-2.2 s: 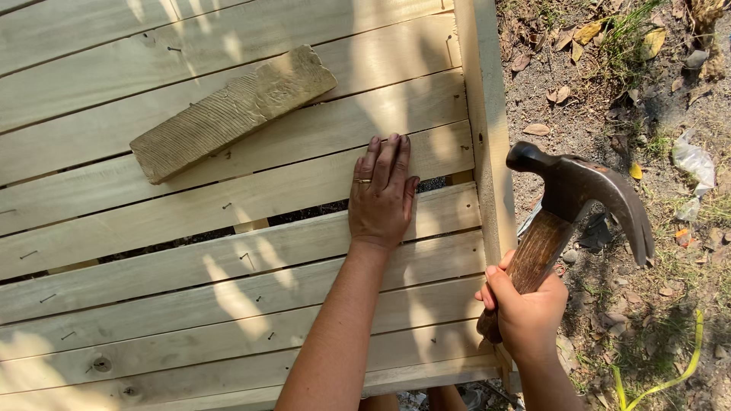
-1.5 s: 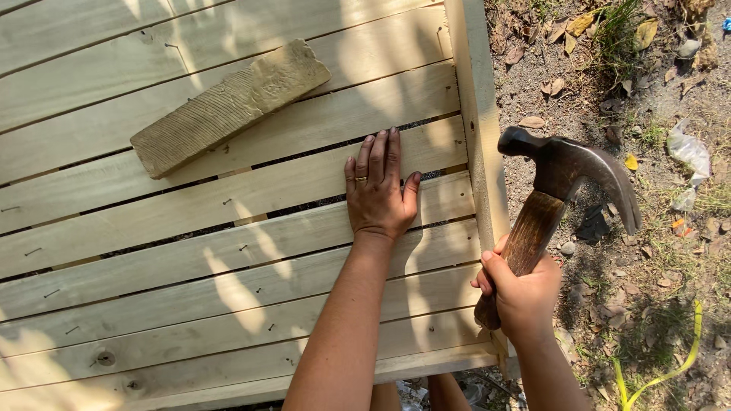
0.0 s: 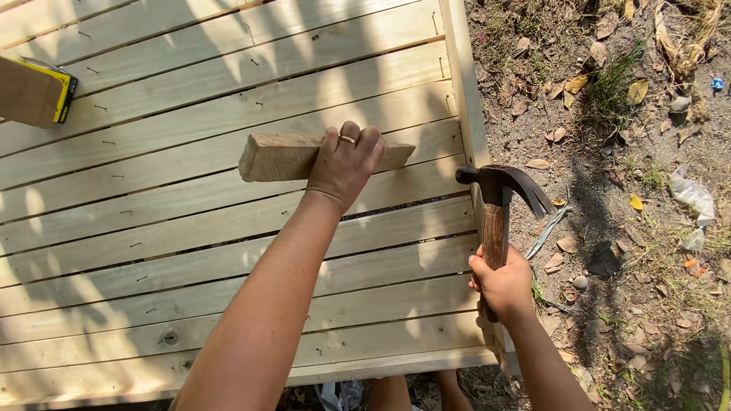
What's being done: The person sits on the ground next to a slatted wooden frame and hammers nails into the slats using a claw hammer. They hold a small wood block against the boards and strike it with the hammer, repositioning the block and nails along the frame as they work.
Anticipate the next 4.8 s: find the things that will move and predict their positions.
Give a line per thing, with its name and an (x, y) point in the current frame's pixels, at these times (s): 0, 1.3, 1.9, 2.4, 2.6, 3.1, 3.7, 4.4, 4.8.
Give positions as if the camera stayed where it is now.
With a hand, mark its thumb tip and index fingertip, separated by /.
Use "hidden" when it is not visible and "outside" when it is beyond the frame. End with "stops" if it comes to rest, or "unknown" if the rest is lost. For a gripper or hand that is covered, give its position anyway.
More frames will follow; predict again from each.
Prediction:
claw hammer with wooden handle: (496, 211) (454, 242) (475, 270) (473, 251) (480, 214) (489, 174) (508, 189) (499, 207) (493, 210)
small rough wood block: (320, 156) (351, 153) (372, 150) (357, 157) (350, 158) (359, 158) (358, 160) (395, 149) (407, 151)
left hand: (362, 150)/(372, 138) (401, 168)/(392, 153) (396, 178)/(397, 160) (397, 169)/(392, 156) (402, 171)/(395, 161) (406, 169)/(401, 158) (409, 166)/(402, 156) (396, 135)/(395, 138) (404, 136)/(400, 142)
right hand: (471, 258)/(477, 257) (441, 266)/(447, 276) (465, 302)/(463, 315) (462, 278)/(460, 294) (469, 241)/(470, 256) (493, 198)/(497, 218) (507, 220)/(504, 228) (499, 238)/(495, 249) (489, 241)/(487, 253)

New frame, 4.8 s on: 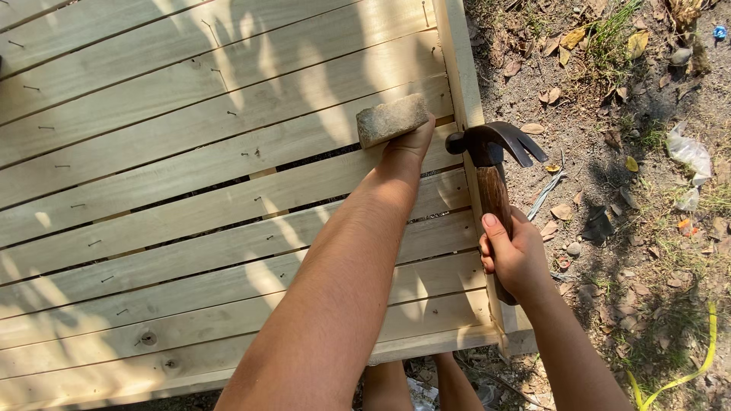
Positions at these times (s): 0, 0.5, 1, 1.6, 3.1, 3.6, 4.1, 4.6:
claw hammer with wooden handle: (491, 183) (492, 184) (495, 203) (475, 212) (395, 268) stops
small rough wood block: (394, 122) (395, 139) (385, 114) (370, 99) (272, 167) stops
left hand: (391, 107)/(386, 113) (387, 119)/(379, 131) (392, 109)/(389, 109) (385, 108)/(391, 102) (393, 167)/(378, 139) stops
right hand: (486, 215)/(484, 228) (485, 217)/(485, 224) (488, 236)/(483, 248) (468, 240)/(474, 254) (402, 174)/(411, 135) (407, 175)/(413, 134) (405, 173)/(412, 133) (407, 240)/(414, 213)

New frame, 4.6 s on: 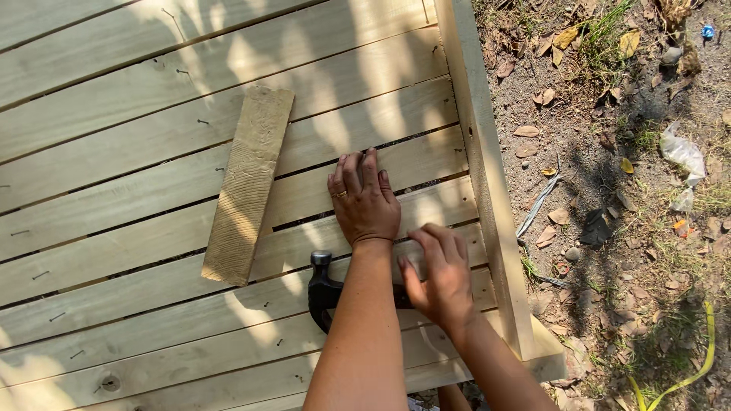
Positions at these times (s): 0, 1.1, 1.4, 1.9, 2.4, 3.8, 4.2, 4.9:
claw hammer with wooden handle: (397, 296) (525, 291) (521, 229) (518, 233) (480, 191) (468, 184) (393, 213) outside
left hand: (383, 172)/(372, 148) (389, 175)/(379, 153) (388, 174)/(379, 151) (394, 173)/(384, 150) (401, 170)/(391, 133) (394, 164)/(379, 127) (240, 265)/(190, 246) outside
right hand: (403, 255)/(411, 225) (499, 328)/(512, 326) (481, 271)/(488, 269) (472, 252)/(485, 254) (470, 232)/(479, 240) (450, 211)/(471, 214) (404, 220)/(416, 213) (107, 364)/(56, 366)

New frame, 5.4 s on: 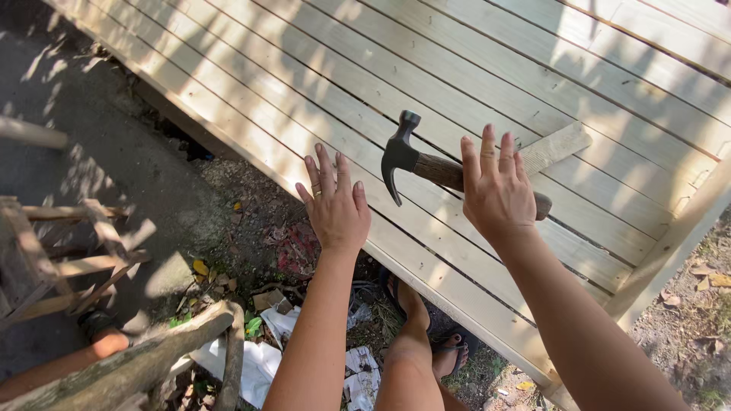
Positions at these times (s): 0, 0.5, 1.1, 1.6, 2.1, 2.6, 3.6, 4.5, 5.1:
claw hammer with wooden handle: (443, 171) (536, 272) (514, 331) (506, 319) (503, 318) (519, 303) (516, 335) (619, 308) (612, 283)
small rough wood block: (546, 152) (546, 152) (521, 146) (507, 134) (554, 134) (571, 175) (584, 173) (604, 164) (612, 156)
left hand: (359, 185)/(339, 155) (466, 231)/(458, 190) (446, 188)/(460, 150) (432, 160)/(458, 130) (441, 186)/(464, 148) (489, 210)/(515, 206) (485, 215)/(510, 202) (504, 224)/(513, 216) (517, 227)/(527, 216)
right hand: (477, 177)/(469, 140) (517, 292)/(523, 288) (490, 321)/(479, 333) (485, 309)/(474, 320) (481, 311)/(475, 321) (500, 302)/(496, 322) (495, 335)/(487, 346) (590, 303)/(594, 313) (595, 273)/(612, 284)

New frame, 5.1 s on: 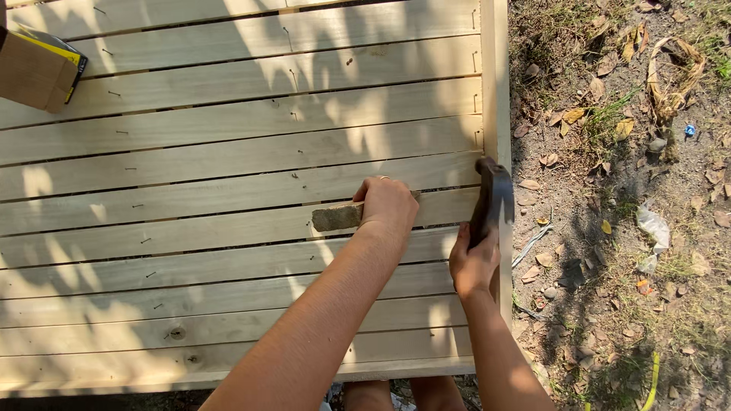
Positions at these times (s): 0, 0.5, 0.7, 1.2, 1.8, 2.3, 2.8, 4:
claw hammer with wooden handle: (488, 211) (488, 198) (528, 207) (491, 199) (504, 197) (483, 228) (462, 241) (483, 242)
small rough wood block: (356, 212) (358, 213) (357, 210) (360, 208) (362, 210) (347, 216) (336, 185) (325, 186)
left hand: (383, 228)/(386, 206) (390, 221)/(393, 200) (390, 217)/(392, 199) (396, 215)/(396, 200) (398, 214)/(399, 198) (366, 226)/(379, 198) (349, 193)/(375, 162) (342, 195)/(358, 168)
right hand: (470, 214)/(489, 211) (468, 206)/(476, 214) (488, 218)/(492, 222) (481, 199)/(489, 208) (484, 207)/(483, 221) (464, 237)/(463, 252) (446, 248)/(444, 263) (464, 252)/(461, 266)

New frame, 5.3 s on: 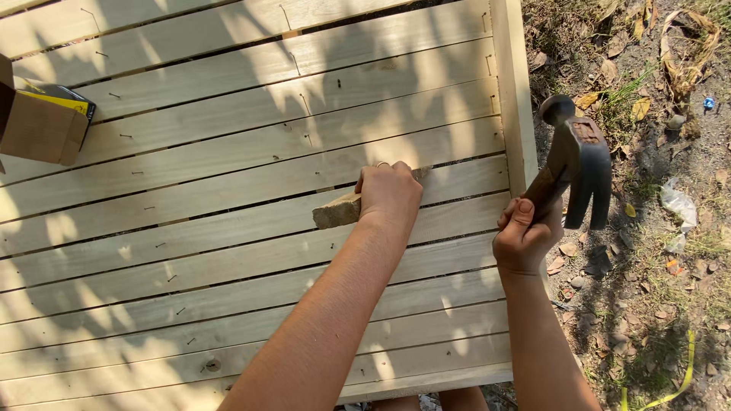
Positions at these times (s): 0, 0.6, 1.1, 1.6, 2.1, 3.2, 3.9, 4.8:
claw hammer with wooden handle: (554, 177) (510, 159) (493, 196) (467, 183) (421, 216) (530, 155) (496, 139) (479, 193)
small rough wood block: (360, 203) (362, 201) (348, 177) (330, 169) (327, 175) (336, 176) (343, 172) (335, 143)
left hand: (391, 212)/(392, 192) (393, 208)/(394, 187) (363, 178)/(378, 147) (353, 174)/(371, 144) (340, 186)/(357, 151) (358, 188)/(365, 154) (373, 186)/(377, 161) (353, 146)/(362, 121)
right hand: (524, 196)/(524, 190) (497, 172)/(493, 198) (483, 201)/(485, 221) (452, 195)/(438, 210) (413, 227)/(405, 244) (508, 181)/(510, 185) (483, 145)/(490, 158) (468, 201)/(469, 222)

